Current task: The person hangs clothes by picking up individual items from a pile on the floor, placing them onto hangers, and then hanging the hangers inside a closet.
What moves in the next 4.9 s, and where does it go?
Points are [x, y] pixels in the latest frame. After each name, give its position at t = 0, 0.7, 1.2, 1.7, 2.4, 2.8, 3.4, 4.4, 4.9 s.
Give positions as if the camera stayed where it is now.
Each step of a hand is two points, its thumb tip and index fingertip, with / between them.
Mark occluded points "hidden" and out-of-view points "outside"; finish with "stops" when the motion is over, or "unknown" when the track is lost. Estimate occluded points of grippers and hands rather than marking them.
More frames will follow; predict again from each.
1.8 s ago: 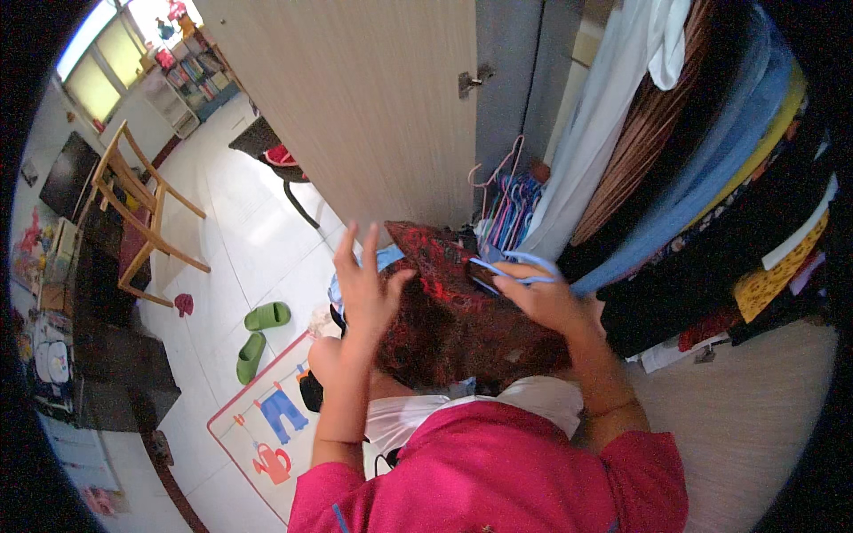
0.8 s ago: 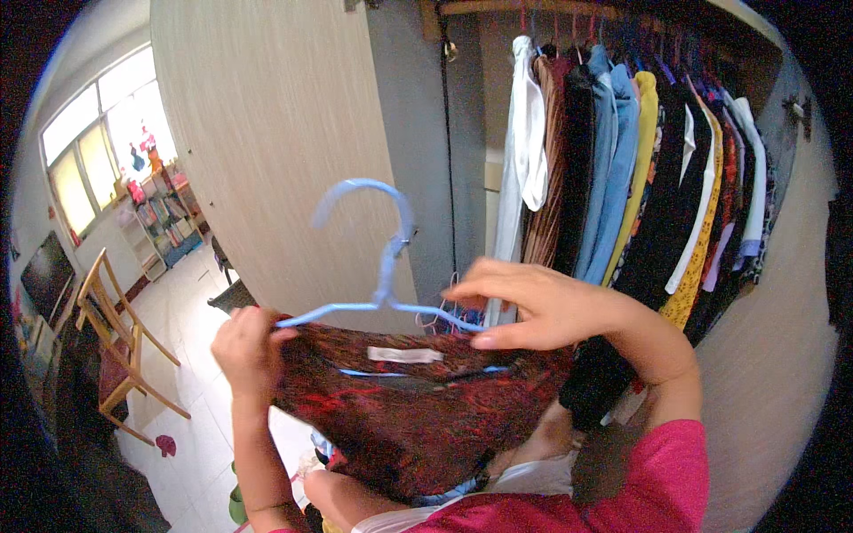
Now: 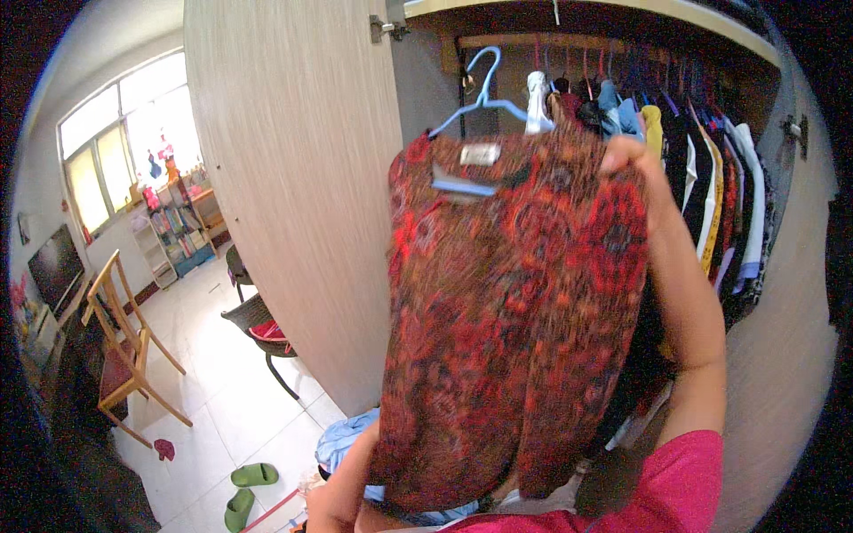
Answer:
dark red patterned blouse: [507, 313] [537, 237] [534, 229] [573, 209] [573, 276] [596, 238] [542, 295] stops
pale blue plastic hanger: [482, 104] [521, 55] [529, 74] [570, 66] hidden hidden hidden hidden hidden
light blue dress: [346, 442] [346, 442] [346, 442] [346, 442] [346, 442] [346, 442] [346, 442] [387, 438] [388, 472]
pink hanger: [449, 328] [449, 328] [449, 328] [449, 328] [449, 328] [449, 328] [449, 328] [451, 397] [420, 441]
left hand: [408, 389]/[424, 396] [537, 302]/[527, 272] [538, 295]/[529, 277] [575, 305]/[574, 282] [575, 347]/[555, 320] [531, 414]/[527, 396] [418, 459]/[414, 449] [411, 464]/[406, 461] [433, 491]/[426, 494]
right hand: [609, 158]/[605, 161] [500, 86]/[505, 90] [508, 97]/[515, 99] [572, 88]/[572, 87] [552, 174]/[549, 146] [565, 333]/[564, 318] [498, 396]/[498, 392] [470, 417]/[465, 424] [444, 453]/[443, 451]

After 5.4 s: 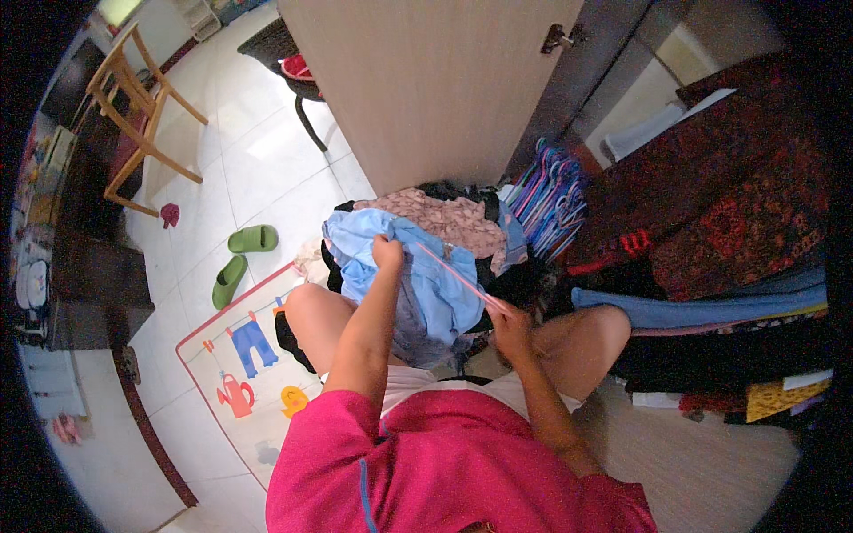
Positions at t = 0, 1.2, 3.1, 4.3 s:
light blue dress: [411, 282] [453, 253] [753, 222] [636, 220]
pink hanger: [469, 286] [551, 232] hidden hidden
left hand: [396, 239]/[384, 239] [454, 316]/[455, 290] unknown
right hand: [489, 307]/[488, 295] [563, 199]/[550, 191] unknown

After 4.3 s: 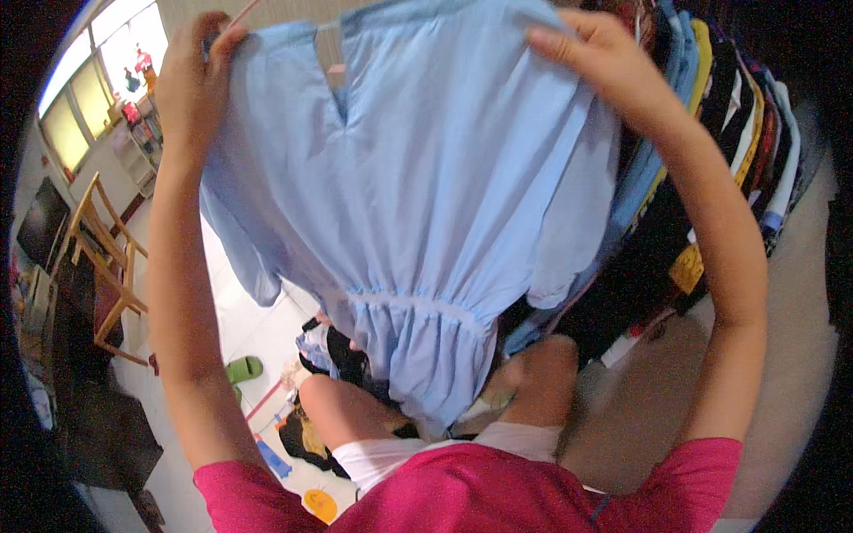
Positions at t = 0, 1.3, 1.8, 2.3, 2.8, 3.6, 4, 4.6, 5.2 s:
light blue dress: [413, 213] [327, 217] [483, 186] [571, 119] [547, 135] [534, 185] [620, 199] [568, 191] [529, 201]
pink hanger: [247, 13] hidden outside outside hidden hidden hidden hidden hidden
left hand: [238, 23]/[222, 10] [206, 216]/[216, 192] [367, 228]/[389, 221] [563, 137]/[572, 130] [520, 229]/[506, 221] [420, 319]/[417, 320] [377, 363]/[380, 365] [390, 357]/[383, 351] [412, 355]/[394, 337]

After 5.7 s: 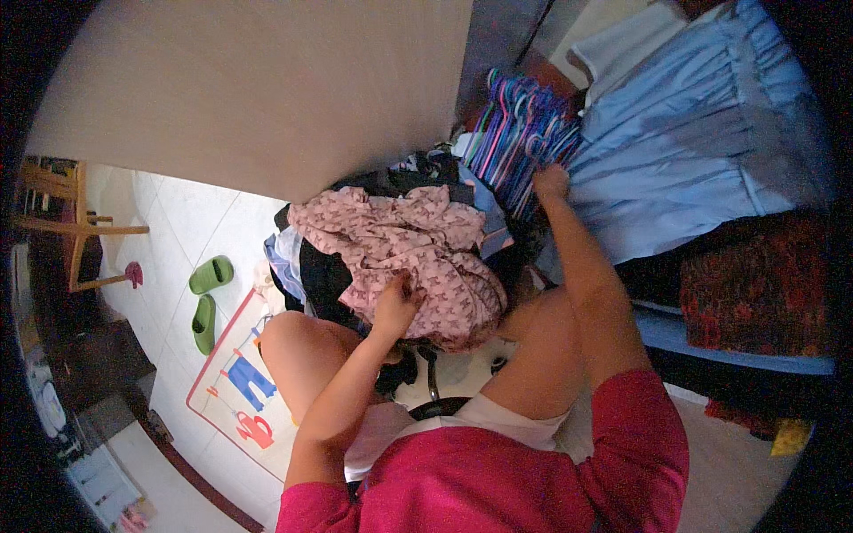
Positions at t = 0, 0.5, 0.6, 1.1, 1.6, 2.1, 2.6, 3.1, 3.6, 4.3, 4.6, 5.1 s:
pink patterned dress: [404, 264] [414, 268] [409, 270] [378, 357] [209, 415] [374, 293] [392, 304] [410, 332] [436, 325] [433, 319] [432, 330] [441, 317]
bright blue hanger: [557, 149] [584, 134] [574, 133] [529, 189] [513, 224] [539, 228] [523, 245] [516, 248] [551, 251] [541, 232] [535, 235] [563, 221]
left hand: [421, 293]/[406, 274] [399, 269]/[400, 268] [392, 267]/[397, 260] [242, 421]/[252, 366] unknown
right hand: [538, 172]/[544, 175] [586, 148]/[582, 149] [584, 160]/[573, 159] [543, 212]/[547, 212] [526, 219]/[536, 220] [543, 226]/[548, 222] [534, 244]/[540, 235] [516, 242]/[512, 237] [561, 215]/[535, 208] [542, 191]/[531, 200] [536, 207]/[519, 214] [571, 185]/[553, 189]

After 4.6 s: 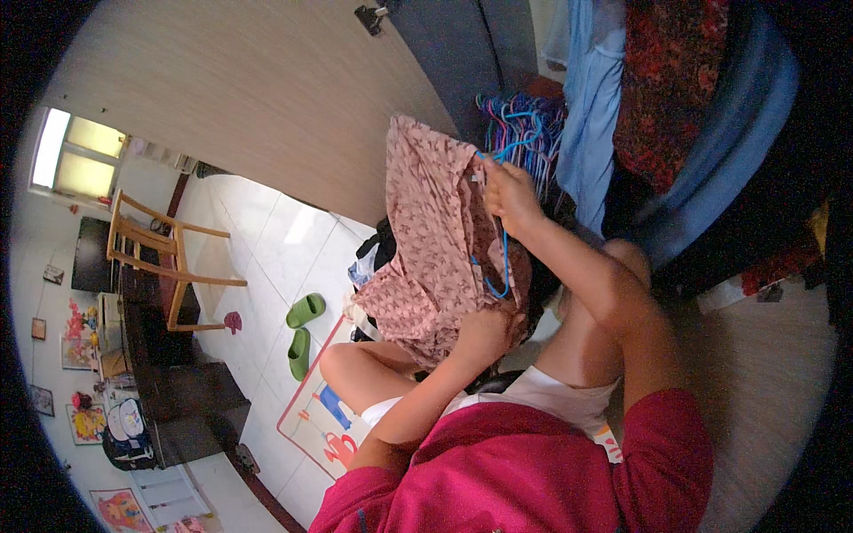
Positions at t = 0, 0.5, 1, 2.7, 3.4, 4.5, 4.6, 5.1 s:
pink patterned dress: [433, 247] [439, 240] [448, 249] [236, 101] [215, 164] [229, 310] [260, 324] [285, 298]
bright blue hanger: [496, 180] [522, 170] [531, 174] hidden hidden hidden hidden [91, 79]
left hand: [520, 316]/[508, 316] [504, 317]/[503, 300] [497, 318]/[500, 298] [109, 242]/[74, 217] [439, 292]/[435, 262] [107, 185]/[80, 182] [121, 184]/[127, 185] [166, 143]/[180, 159]
right hand: [486, 161]/[480, 170] [514, 143]/[506, 152] [520, 146]/[513, 153] unknown

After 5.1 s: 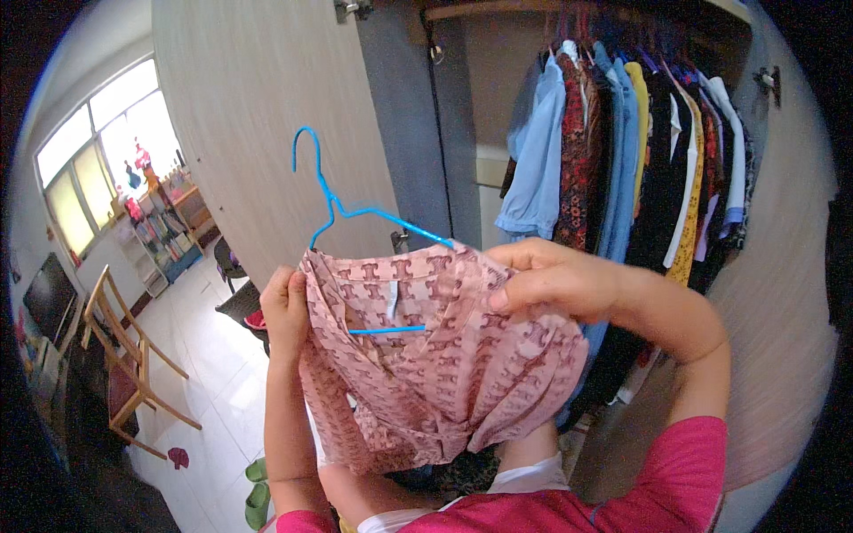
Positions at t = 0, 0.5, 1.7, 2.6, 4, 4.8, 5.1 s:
pink patterned dress: [433, 353] [506, 269] [508, 222] [544, 233] [525, 225] stops
bright blue hanger: [333, 209] [520, 57] hidden hidden hidden hidden hidden
black garment: [417, 403] [417, 403] [417, 403] [417, 403] [405, 410] [403, 414] [415, 427]
pale pink hanger: hidden hidden hidden [507, 350] [494, 362] [499, 354] [520, 376]
left hand: [299, 272]/[296, 287] [439, 357]/[449, 354] [522, 339]/[520, 332] [420, 421]/[415, 419] [448, 425]/[445, 420] [417, 424]/[407, 417] [397, 407]/[399, 413]
right hand: [493, 304]/[456, 294] [574, 73]/[555, 79] [468, 249]/[463, 240] [556, 308]/[560, 302] [483, 349]/[494, 342] [487, 335]/[486, 339] [496, 348]/[502, 350]

